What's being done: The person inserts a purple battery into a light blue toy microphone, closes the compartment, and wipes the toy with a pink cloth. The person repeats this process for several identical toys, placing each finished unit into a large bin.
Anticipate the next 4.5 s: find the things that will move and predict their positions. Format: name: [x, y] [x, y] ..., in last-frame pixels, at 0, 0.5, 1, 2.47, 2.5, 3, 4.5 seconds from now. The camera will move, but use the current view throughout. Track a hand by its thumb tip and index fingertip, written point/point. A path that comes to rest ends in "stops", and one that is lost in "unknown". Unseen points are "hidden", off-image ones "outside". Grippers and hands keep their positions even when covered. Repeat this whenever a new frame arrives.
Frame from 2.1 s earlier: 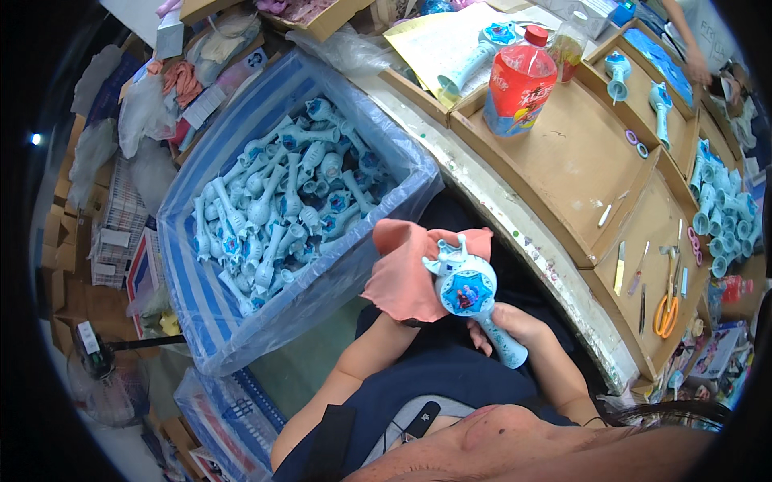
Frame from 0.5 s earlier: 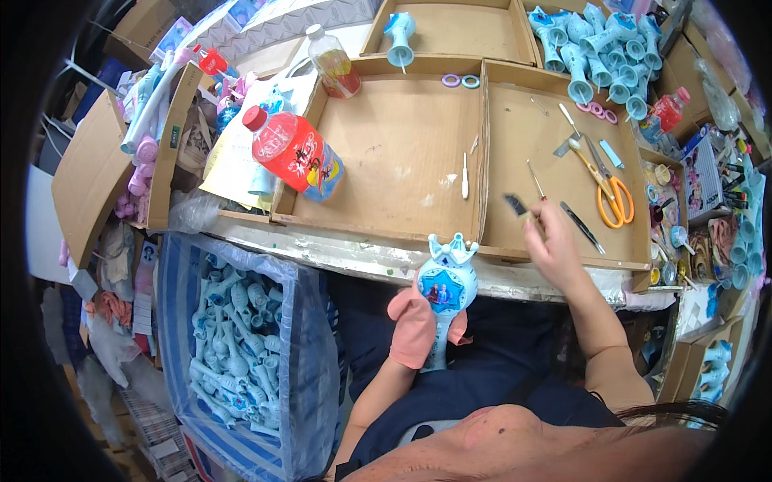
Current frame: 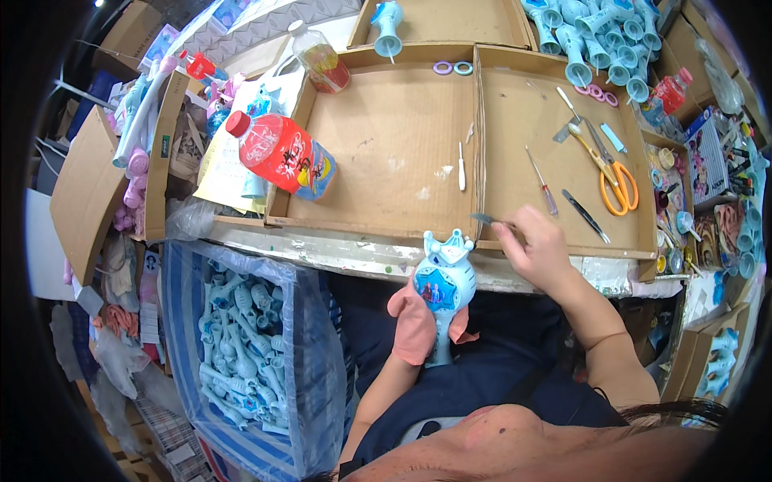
light blue crowned toy wand: [444, 293] [445, 293] [446, 292] [460, 281] [460, 281] [461, 281] [442, 247]
pink cloth: [413, 321] [413, 319] [414, 320] [428, 319] [427, 319] [428, 318] [420, 331]
small knife with pale yellow handle: [497, 224] [491, 247] [484, 247] [484, 256] [489, 254] [494, 244] [515, 203]
left hand: [409, 274]/[448, 274] [414, 276]/[438, 261] [414, 277]/[435, 265] [466, 287]/[446, 276] [467, 287]/[446, 276] [467, 287]/[446, 273] [428, 276]/[475, 285]
right hand: [490, 239]/[497, 238] [492, 237]/[499, 237] [492, 241]/[497, 240] [496, 251]/[503, 251] [496, 253]/[503, 252] [498, 256]/[503, 255] [522, 187]/[505, 194]

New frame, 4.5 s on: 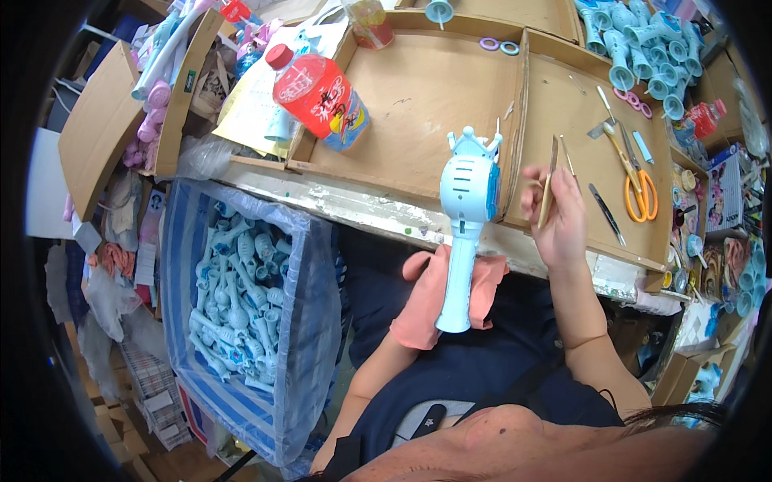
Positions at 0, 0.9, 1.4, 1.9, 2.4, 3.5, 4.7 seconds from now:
light blue crowned toy wand: [467, 217] [474, 208] [476, 206] [498, 206] [470, 198] [410, 276] [405, 273]
pink cloth: [431, 299] [430, 292] [431, 289] [451, 296] [432, 292] [366, 309] [364, 305]
small knife with pale yellow handle: [549, 184] [497, 254] [506, 222] [515, 259] [533, 184] stops
left hand: [448, 244]/[493, 261] [445, 236]/[485, 253] [448, 237]/[482, 254] [503, 277]/[508, 256] [472, 259]/[482, 258] [338, 257]/[382, 239] [356, 265]/[368, 251]
right hand: [557, 170]/[540, 174] [496, 265]/[502, 262] [507, 232]/[514, 230] [520, 258]/[514, 252] [500, 237]/[510, 201] [413, 294]/[409, 309] [445, 327]/[447, 312]

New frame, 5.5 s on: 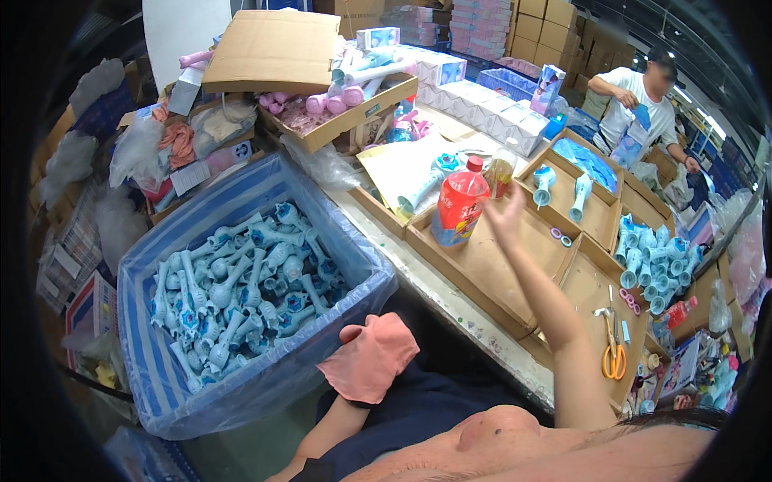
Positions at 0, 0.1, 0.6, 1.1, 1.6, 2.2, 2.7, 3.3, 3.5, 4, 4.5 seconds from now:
pink cloth: [370, 357] [375, 355] [355, 345] [360, 342] [303, 324] [189, 333] [179, 323] [219, 334] [284, 326] [341, 349] [322, 340]
plastic bottle with red label and cap: [460, 205] [458, 204] [438, 247] [419, 248] [468, 206] [459, 207] stops
light blue crowned toy wand: hidden hidden hidden hidden hidden [276, 312] [263, 348] [316, 306] [337, 328] [364, 309] [359, 340]
left hand: [383, 344]/[382, 341] [384, 340]/[383, 340] [381, 338]/[377, 337] [379, 329]/[375, 320] [285, 294]/[321, 289] [209, 307]/[200, 297] [186, 298]/[186, 305] [222, 296]/[241, 293] [288, 294]/[317, 292] [332, 290]/[350, 284] [333, 301]/[363, 309]
right hand: [481, 202]/[516, 182] [446, 202]/[495, 181] [445, 268]/[416, 260] [434, 270]/[399, 260] [457, 210]/[490, 186] [296, 311]/[289, 311] [277, 350]/[282, 341] [348, 361]/[345, 343] [374, 379]/[380, 361] [380, 362]/[393, 350] [368, 395]/[373, 384]

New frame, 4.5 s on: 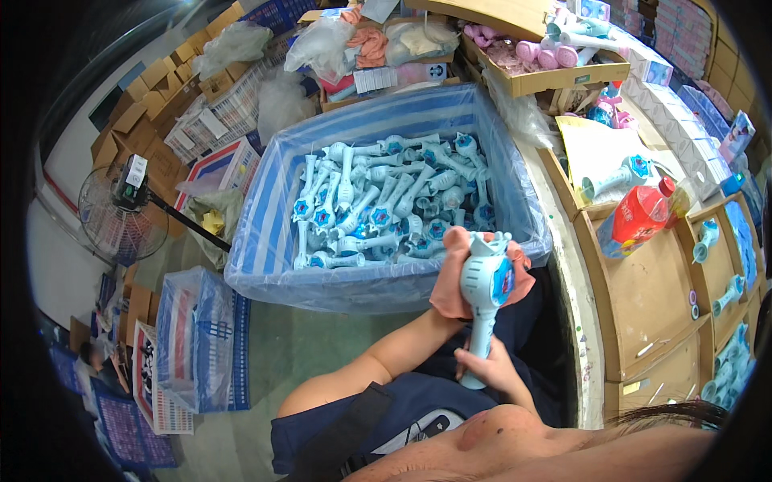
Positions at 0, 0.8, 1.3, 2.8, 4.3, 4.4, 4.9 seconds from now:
pink cloth: [456, 281] [483, 297] [481, 295] [465, 304] [497, 362] [508, 350] [521, 360]
light blue crowned toy wand: [486, 296] [515, 339] [512, 337] [520, 331] [609, 320] [606, 319] [620, 323]
left hand: [488, 249]/[510, 271] [512, 305]/[511, 296] [513, 296]/[524, 295] [526, 320]/[514, 314] [544, 376]/[539, 368] [543, 364]/[537, 362] [554, 338]/[546, 382]
right hand: [458, 350]/[468, 342] [494, 397]/[512, 393] [492, 402]/[512, 397] [521, 371]/[537, 362] [621, 315]/[605, 289] [617, 319]/[598, 294] [633, 330]/[603, 290]

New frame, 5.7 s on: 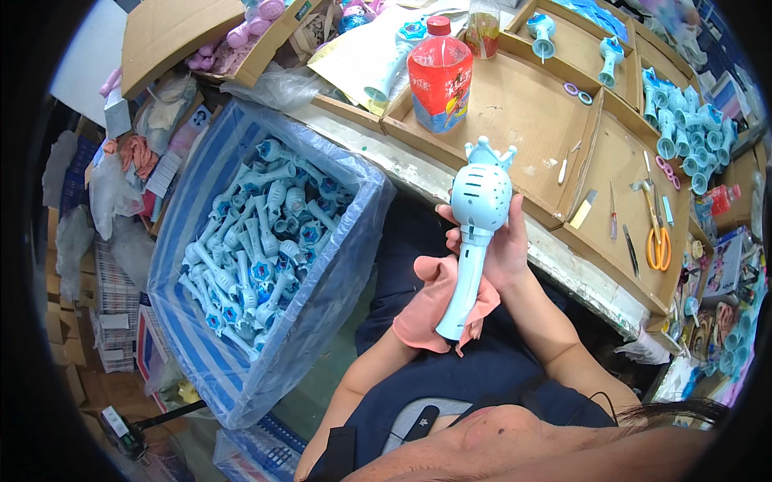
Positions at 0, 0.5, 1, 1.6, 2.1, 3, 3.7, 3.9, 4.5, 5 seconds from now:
pink cloth: [434, 306] [419, 288] [414, 299] [385, 287] [397, 277] [217, 315] [242, 313] stops
light blue crowned toy wand: [476, 225] [476, 216] [479, 211] [429, 274] [510, 191] [588, 47] stops
light blue crowned toy wand: hidden hidden hidden hidden hidden hidden hidden [282, 253] [295, 246] [306, 253]
left hand: [458, 259]/[476, 312] [417, 247]/[453, 265] [420, 254]/[461, 273] [372, 238]/[417, 228] [382, 241]/[426, 236] [196, 304]/[200, 290] [218, 307]/[224, 284] [223, 298]/[228, 285] [211, 311]/[216, 293] [215, 304]/[233, 276]
right hand: [525, 195]/[457, 193] [495, 222]/[461, 227] [498, 216]/[463, 224] [444, 279]/[431, 288] [534, 273]/[523, 260] [433, 169]/[418, 167] [275, 245]/[268, 243] [292, 236]/[291, 235] [325, 230]/[318, 228] [328, 257]/[326, 242]

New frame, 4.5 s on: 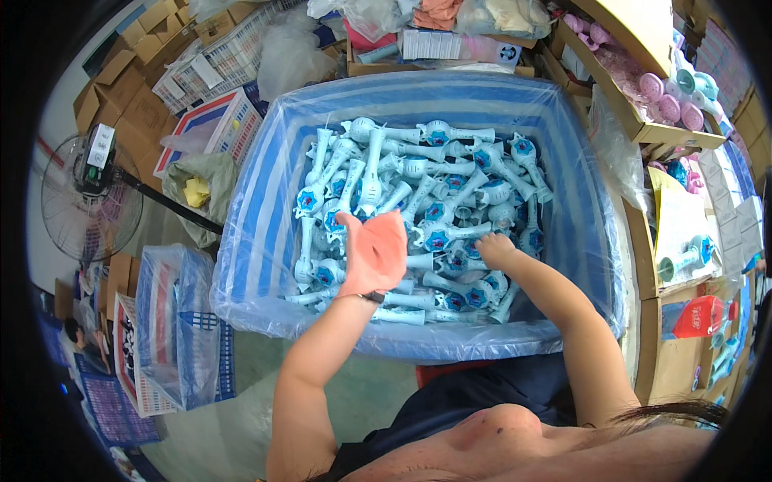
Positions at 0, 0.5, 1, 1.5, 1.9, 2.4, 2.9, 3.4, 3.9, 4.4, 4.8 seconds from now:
pink cloth: [374, 253] [379, 253] [421, 277] [564, 383] [564, 380] [540, 385] [587, 402] [552, 397] [563, 431] [580, 428] [562, 422]
light blue crowned toy wand: [449, 235] [450, 252] [518, 287] [569, 384] [566, 383] [564, 383] [560, 422] [564, 409] [562, 417] [584, 398] [582, 414]
left hand: [342, 214]/[375, 213] [353, 213]/[405, 216] [474, 260]/[473, 260] [613, 378]/[610, 385] [591, 347]/[596, 373] [556, 335]/[596, 343] [613, 396]/[611, 405] [595, 417]/[599, 394] [608, 415]/[607, 420] [620, 409]/[611, 398] [594, 385]/[609, 383]
right hand: [486, 257]/[481, 248] [466, 279]/[474, 264] [510, 356]/[496, 339] [518, 419]/[531, 404] [513, 423]/[519, 406] [526, 418]/[541, 408] [525, 454]/[541, 446] [540, 434]/[553, 427] [545, 419]/[560, 413] [532, 440]/[548, 426] [568, 421]/[589, 415]

